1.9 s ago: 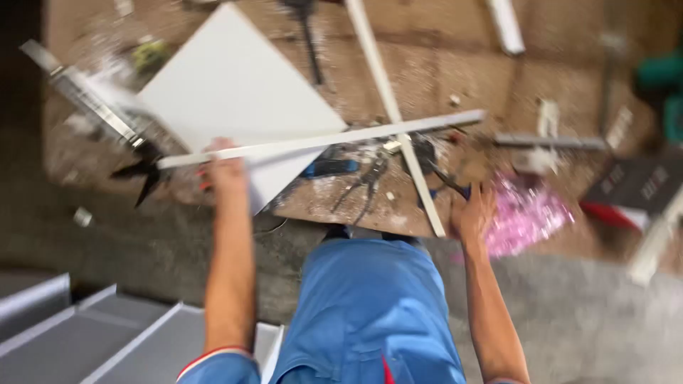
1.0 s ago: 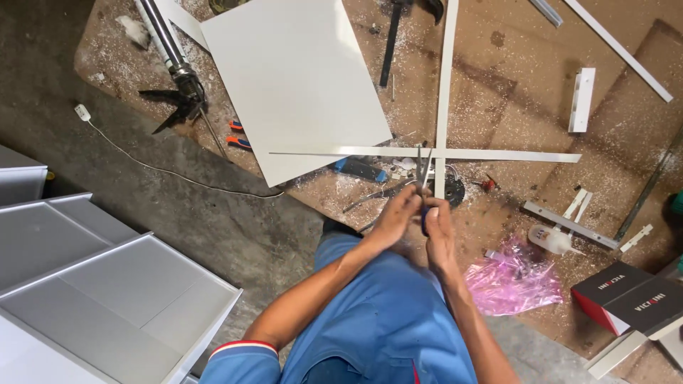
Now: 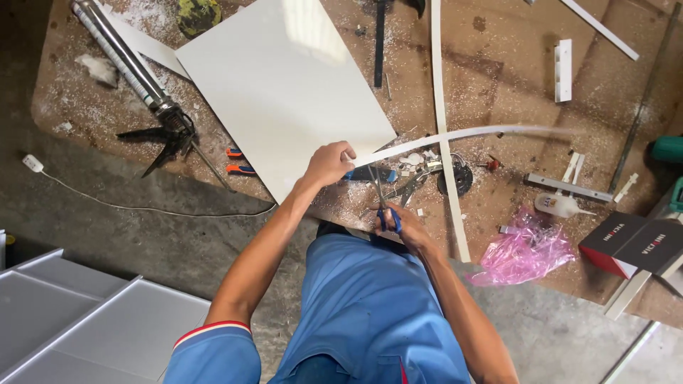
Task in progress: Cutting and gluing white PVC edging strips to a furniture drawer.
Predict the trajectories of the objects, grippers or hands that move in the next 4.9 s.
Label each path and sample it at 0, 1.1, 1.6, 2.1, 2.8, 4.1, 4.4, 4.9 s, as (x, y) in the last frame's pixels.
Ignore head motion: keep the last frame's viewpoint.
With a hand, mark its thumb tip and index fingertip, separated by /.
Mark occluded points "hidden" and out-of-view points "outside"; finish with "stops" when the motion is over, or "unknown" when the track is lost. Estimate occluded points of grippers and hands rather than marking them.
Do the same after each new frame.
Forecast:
blue-handled scissors: (383, 203) (379, 192) (382, 188) (382, 188) (380, 189) (482, 187) (526, 188) (614, 79)
long white PVC edging strip: (432, 140) (426, 144) (431, 146) (431, 143) (427, 142) (434, 19) outside (503, 55)
left hand: (351, 165)/(348, 157) (355, 171)/(363, 168) (354, 170)/(367, 166) (354, 168)/(367, 162) (354, 169)/(366, 163) (451, 56)/(455, 55) outside (467, 66)/(487, 44)
right hand: (387, 215)/(373, 209) (381, 206)/(366, 197) (389, 201)/(370, 193) (385, 201)/(370, 194) (380, 204)/(369, 193) (502, 218)/(451, 174) (535, 193)/(502, 154) (612, 55)/(611, 60)

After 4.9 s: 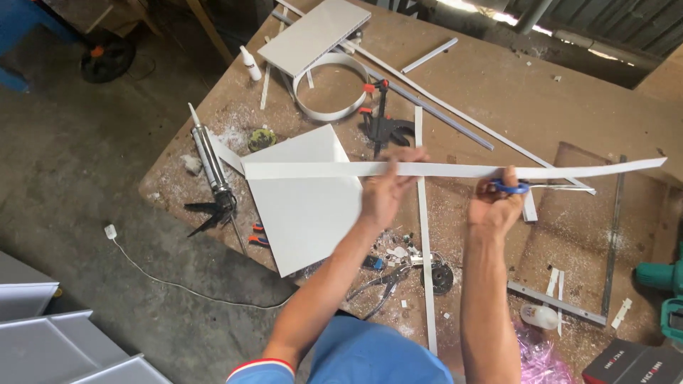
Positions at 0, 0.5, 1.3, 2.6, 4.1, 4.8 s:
blue-handled scissors: (523, 187) (531, 184) (394, 221) (389, 222) (391, 222) (422, 217)
long white PVC edging strip: (454, 171) (423, 185) (410, 169) (423, 183) (430, 190) (405, 199)
left hand: (398, 162)/(410, 152) (360, 185)/(380, 167) (359, 174)/(369, 166) (364, 191)/(373, 187) (361, 194)/(371, 192) (316, 198)/(328, 198)
right hand: (514, 170)/(518, 175) (525, 167)/(524, 169) (389, 236)/(384, 217) (385, 233)/(377, 223) (390, 235)/(379, 224) (422, 226)/(404, 218)

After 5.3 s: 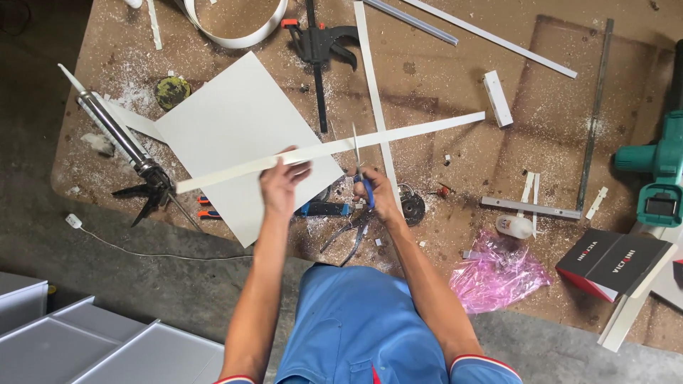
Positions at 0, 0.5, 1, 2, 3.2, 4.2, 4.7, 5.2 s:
blue-handled scissors: (361, 174) (374, 208) (444, 257) (500, 295) (333, 189) (330, 175) (351, 192) (409, 232)
long white PVC edging strip: (333, 147) (304, 160) (288, 151) (353, 208) (277, 177) (250, 151) (256, 147) (264, 143)
left hand: (280, 157)/(293, 149) (292, 157)/(304, 159) (251, 185)/(270, 179) (328, 220)/(339, 215) (294, 189)/(304, 188) (226, 129)/(224, 116) (224, 122)/(233, 121) (221, 113)/(211, 108)
right hand: (355, 186)/(351, 174) (361, 212)/(367, 200) (441, 268)/(450, 256) (488, 288)/(501, 278) (325, 197)/(330, 197) (316, 195)/(325, 185) (334, 198)/(342, 193) (394, 234)/(411, 231)

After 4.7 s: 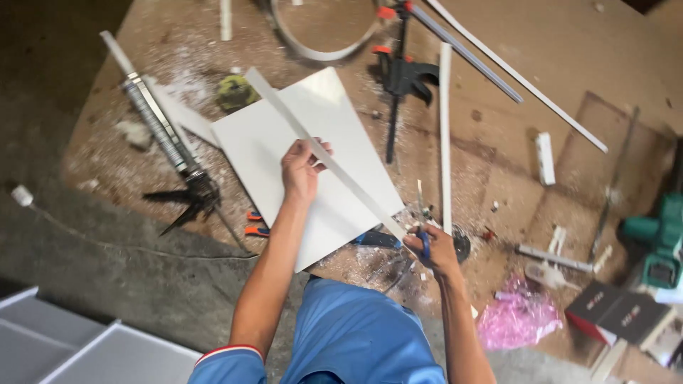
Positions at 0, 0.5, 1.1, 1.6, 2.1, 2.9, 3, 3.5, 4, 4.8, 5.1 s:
blue-handled scissors: (423, 233) (459, 273) (453, 304) (473, 292) (459, 293) (492, 244) (493, 228) (474, 218) (467, 226) (466, 222) (453, 222)
long white PVC edging strip: (341, 176) (334, 167) (350, 185) (352, 187) (386, 203) (371, 75) (374, 96) (373, 138) (428, 176) (398, 169) (395, 174)
long white PVC edging strip: (445, 165) (445, 165) (444, 181) (448, 155) stops
left hand: (309, 142)/(316, 143) (282, 122)/(270, 115) (445, 209)/(442, 209) (396, 238)/(395, 231) (424, 223)/(422, 221) (368, 8)/(367, 12) (352, 30)/(352, 27) (337, 111)/(335, 101) (444, 183)/(445, 184) (449, 185)/(450, 185) (438, 187)/(442, 189)
right hand: (406, 236)/(410, 230) (444, 273)/(461, 272) (444, 306)/(466, 309) (462, 291)/(482, 296) (461, 314)/(440, 288) (503, 269)/(464, 223) (504, 249)/(466, 210) (475, 230)/(452, 216) (466, 240)/(446, 222) (459, 228)/(448, 221) (441, 228)/(438, 225)

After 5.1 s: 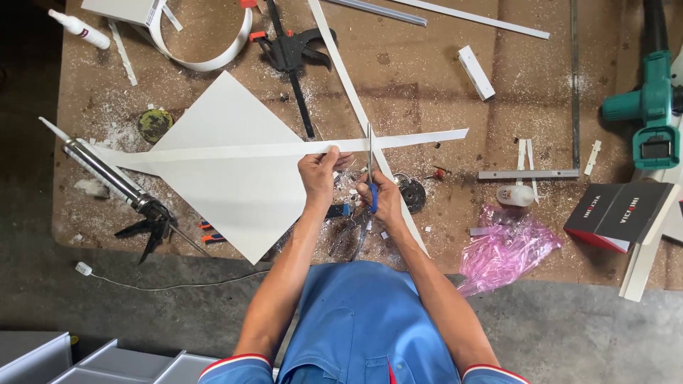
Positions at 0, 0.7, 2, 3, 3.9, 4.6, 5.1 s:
blue-handled scissors: (370, 176) (357, 192) (345, 185) (347, 185) (350, 179) stops
long white PVC edging strip: (288, 149) (289, 63) (280, 50) (288, 46) (295, 47) stops
left hand: (334, 147)/(342, 147) (325, 139)/(325, 134) (311, 128)/(313, 120) (311, 121)/(310, 130) (318, 124)/(318, 133) (323, 124)/(327, 133) (325, 128)/(323, 142)
right hand: (356, 185)/(361, 184) (348, 205)/(347, 192) (335, 196)/(336, 186) (332, 198)/(337, 187) (333, 186)/(340, 176) (329, 181)/(337, 171) (328, 179)/(338, 164)

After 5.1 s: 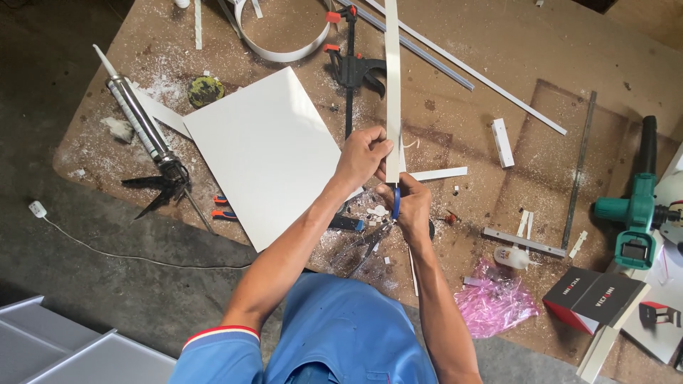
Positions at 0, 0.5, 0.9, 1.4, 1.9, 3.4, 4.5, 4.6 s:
blue-handled scissors: (397, 195) (401, 200) (409, 203) (406, 204) (403, 209) (444, 281) outside outside
long white PVC edging strip: (393, 69) (393, 78) (391, 80) (399, 77) (413, 74) (346, 92) (379, 160) (379, 160)
long white PVC edging strip: (403, 158) (403, 158) (403, 158) (403, 158) (403, 158) (403, 158) (435, 196) (437, 201)
short white PVC strip piece: (437, 174) (437, 174) (437, 174) (437, 174) (437, 174) (437, 174) (413, 160) (406, 177)
left hand: (390, 142)/(384, 153) (394, 149)/(393, 160) (395, 154)/(394, 159) (396, 159)/(394, 142) (400, 163)/(401, 144) (308, 170)/(304, 151) (347, 141)/(346, 135) (343, 157)/(341, 152)
right hand: (377, 187)/(383, 178) (382, 188)/(389, 178) (383, 194)/(389, 178) (385, 194)/(389, 181) (387, 189)/(390, 184) (426, 279)/(448, 280) (554, 376)/outside (584, 383)/outside

